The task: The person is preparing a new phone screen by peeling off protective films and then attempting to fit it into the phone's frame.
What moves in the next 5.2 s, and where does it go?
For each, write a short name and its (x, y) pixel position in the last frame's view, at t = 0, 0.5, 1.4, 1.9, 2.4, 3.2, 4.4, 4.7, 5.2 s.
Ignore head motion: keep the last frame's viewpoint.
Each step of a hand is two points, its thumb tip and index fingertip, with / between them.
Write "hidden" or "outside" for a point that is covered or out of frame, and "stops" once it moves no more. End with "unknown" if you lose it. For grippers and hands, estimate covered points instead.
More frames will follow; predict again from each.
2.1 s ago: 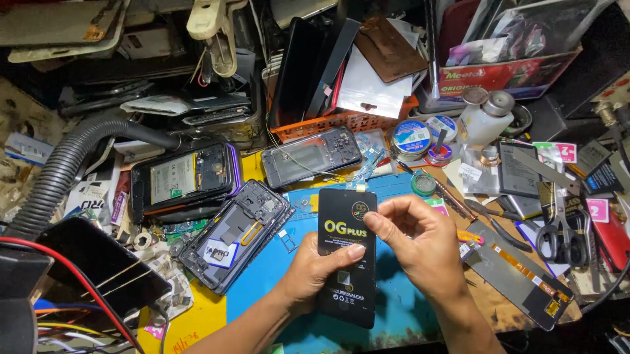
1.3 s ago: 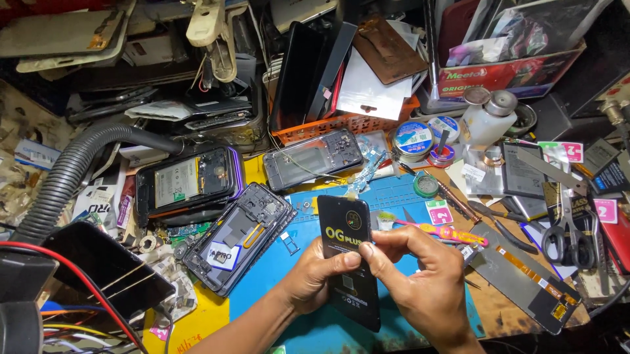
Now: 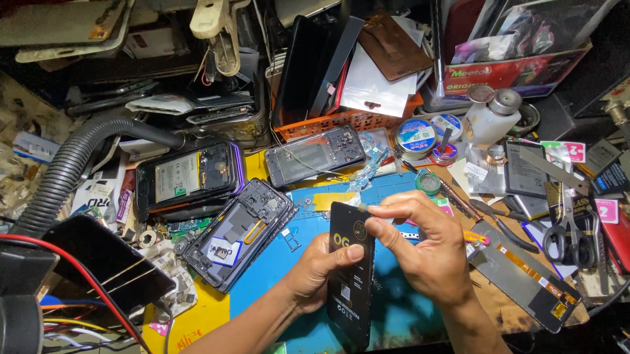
black phone screen assembly with OG Plus film: (350, 272) (348, 269) (329, 238) (339, 232) (367, 265) (363, 260) (339, 263) (359, 264) (394, 267)
left hand: (362, 249)/(366, 248) (359, 246)/(367, 244) (327, 211)/(337, 211) (328, 212)/(331, 201) (358, 247)/(358, 228) (358, 258)/(358, 250) (331, 264)/(331, 256) (332, 267)/(330, 255) (389, 266)/(368, 267)
right hand: (372, 224)/(372, 214) (372, 219)/(382, 227) (382, 275)/(371, 282) (383, 260)/(380, 252) (403, 258)/(399, 257) (373, 262)/(372, 254) (354, 266)/(355, 257) (397, 271)/(401, 257) (406, 267)/(401, 255)

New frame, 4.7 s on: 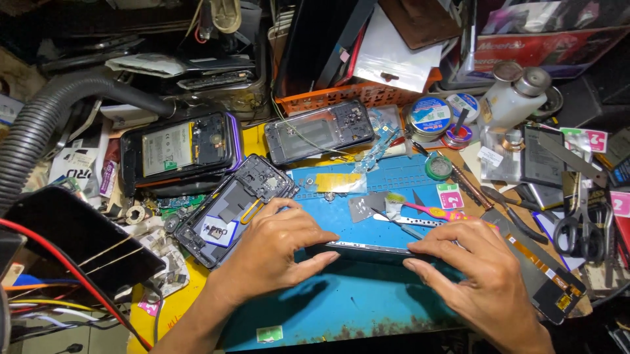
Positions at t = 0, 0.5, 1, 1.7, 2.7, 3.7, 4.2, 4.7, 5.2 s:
black phone screen assembly with OG Plus film: (366, 253) (404, 256) (353, 213) (363, 248) (360, 248) (350, 236) (349, 238) (362, 244) (363, 253)
left hand: (337, 255)/(335, 242) (398, 256)/(374, 255) (335, 180)/(349, 187) (352, 241)/(357, 213) (355, 237)/(353, 225) (337, 204)/(347, 207) (342, 216)/(344, 211) (347, 229)/(337, 203) (345, 238)/(335, 151)
right hand: (407, 262)/(412, 247) (418, 258)/(412, 245) (369, 259)/(380, 228) (381, 263)/(381, 251) (376, 264)/(376, 234) (368, 236)/(354, 218) (374, 238)/(352, 226) (363, 230)/(357, 211) (348, 229)/(346, 218)

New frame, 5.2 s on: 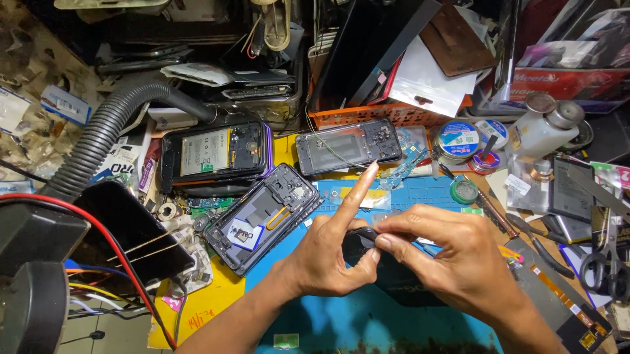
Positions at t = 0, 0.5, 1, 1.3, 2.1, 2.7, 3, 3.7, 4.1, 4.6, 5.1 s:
black phone screen assembly with OG Plus film: (392, 268) (399, 274) (399, 276) (397, 275) (399, 271) (396, 263) (395, 269) (393, 266) (396, 266) (392, 256) (408, 222)
left hand: (374, 253)/(371, 168) (377, 255)/(376, 168) (374, 256)/(377, 172) (377, 257)/(378, 169) (375, 248)/(397, 203) (374, 253)/(385, 245) (392, 250)/(378, 245) (381, 246)/(382, 229) (382, 244)/(385, 222) (376, 227)/(376, 209) (362, 201)/(358, 194)
right hand: (379, 244)/(377, 233) (387, 230)/(382, 231) (373, 224)/(373, 234) (407, 213)/(390, 205) (430, 269)/(417, 262) (397, 266)/(404, 265) (413, 268)/(404, 255) (407, 271)/(411, 256) (396, 242)/(391, 242) (452, 235)/(436, 224) (403, 259)/(401, 238)

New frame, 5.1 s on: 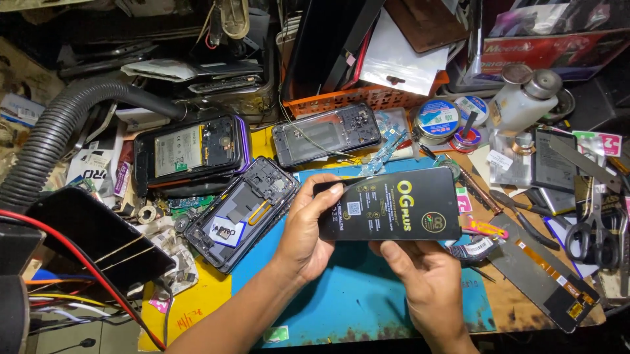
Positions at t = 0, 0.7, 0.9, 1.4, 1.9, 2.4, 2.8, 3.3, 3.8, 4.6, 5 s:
black phone screen assembly with OG Plus film: (388, 206) (384, 208) (377, 201) (379, 198) (380, 195) (393, 194) (397, 190) (394, 189) (368, 228) (369, 236) (372, 236)
left hand: (339, 189)/(337, 182) (366, 213)/(370, 202) (362, 208)/(362, 196) (366, 212)/(359, 198) (369, 214)/(360, 200) (368, 220)/(372, 192) (375, 226)/(387, 205) (376, 237)/(382, 203) (330, 180)/(346, 183) (347, 206)/(353, 198) (359, 225)/(366, 190)
right hand: (385, 245)/(384, 223) (420, 214)/(404, 210) (410, 239)/(405, 223) (409, 243)/(405, 224) (413, 237)/(409, 220) (419, 231)/(423, 216) (426, 224)/(428, 208) (421, 236)/(425, 207) (396, 264)/(402, 235) (411, 204)/(410, 201) (417, 201)/(413, 200)

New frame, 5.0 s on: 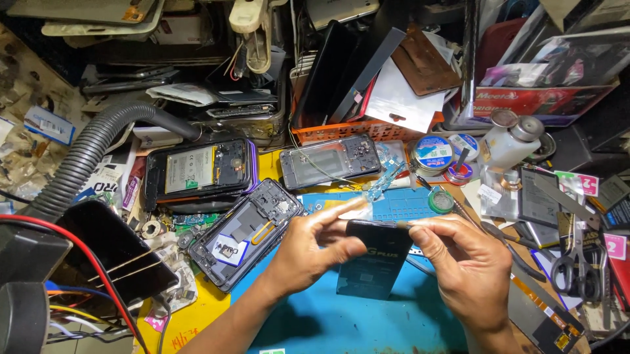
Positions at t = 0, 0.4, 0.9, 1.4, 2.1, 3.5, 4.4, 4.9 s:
black phone screen assembly with OG Plus film: (374, 260) (360, 233) (351, 231) (344, 227) (341, 227) (342, 228) (336, 223) (341, 222)
left hand: (363, 248)/(369, 216) (359, 231)/(364, 234) (359, 225)/(394, 230) (352, 224)/(383, 222) (349, 216)/(369, 223) (344, 226)/(370, 215) (347, 227)/(367, 199) (363, 238)/(371, 203)
right hand: (417, 229)/(413, 228) (392, 266)/(388, 255) (401, 245)/(387, 237) (379, 277)/(371, 271) (359, 276)/(358, 274) (370, 282)/(390, 255) (397, 266)/(391, 254) outside

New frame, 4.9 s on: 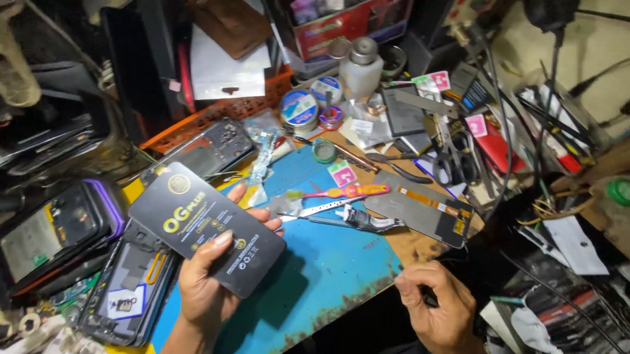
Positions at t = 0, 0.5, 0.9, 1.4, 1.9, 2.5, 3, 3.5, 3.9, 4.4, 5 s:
black phone screen assembly with OG Plus film: (207, 228) (209, 227) (215, 224) (252, 219) (233, 222) (220, 234) (213, 241) (210, 238) (206, 233) (209, 233) (214, 234)
left hand: (229, 234)/(240, 191) (234, 238)/(238, 187) (237, 233)/(239, 186) (261, 218)/(279, 187) (225, 212)/(257, 188) (206, 237)/(248, 192) (186, 261)/(240, 199) (172, 249)/(234, 198) (158, 227)/(230, 193) (162, 223)/(230, 196) (170, 219)/(229, 201)
right hand: (403, 280)/(405, 278) (457, 275)/(459, 265) (514, 240)/(520, 240) (425, 205)/(430, 197) (382, 234)/(379, 229) (332, 292)/(334, 311) (269, 272)/(286, 291) (266, 270)/(273, 277) (268, 278)/(269, 271) (270, 276)/(271, 273) (266, 271)/(266, 268)

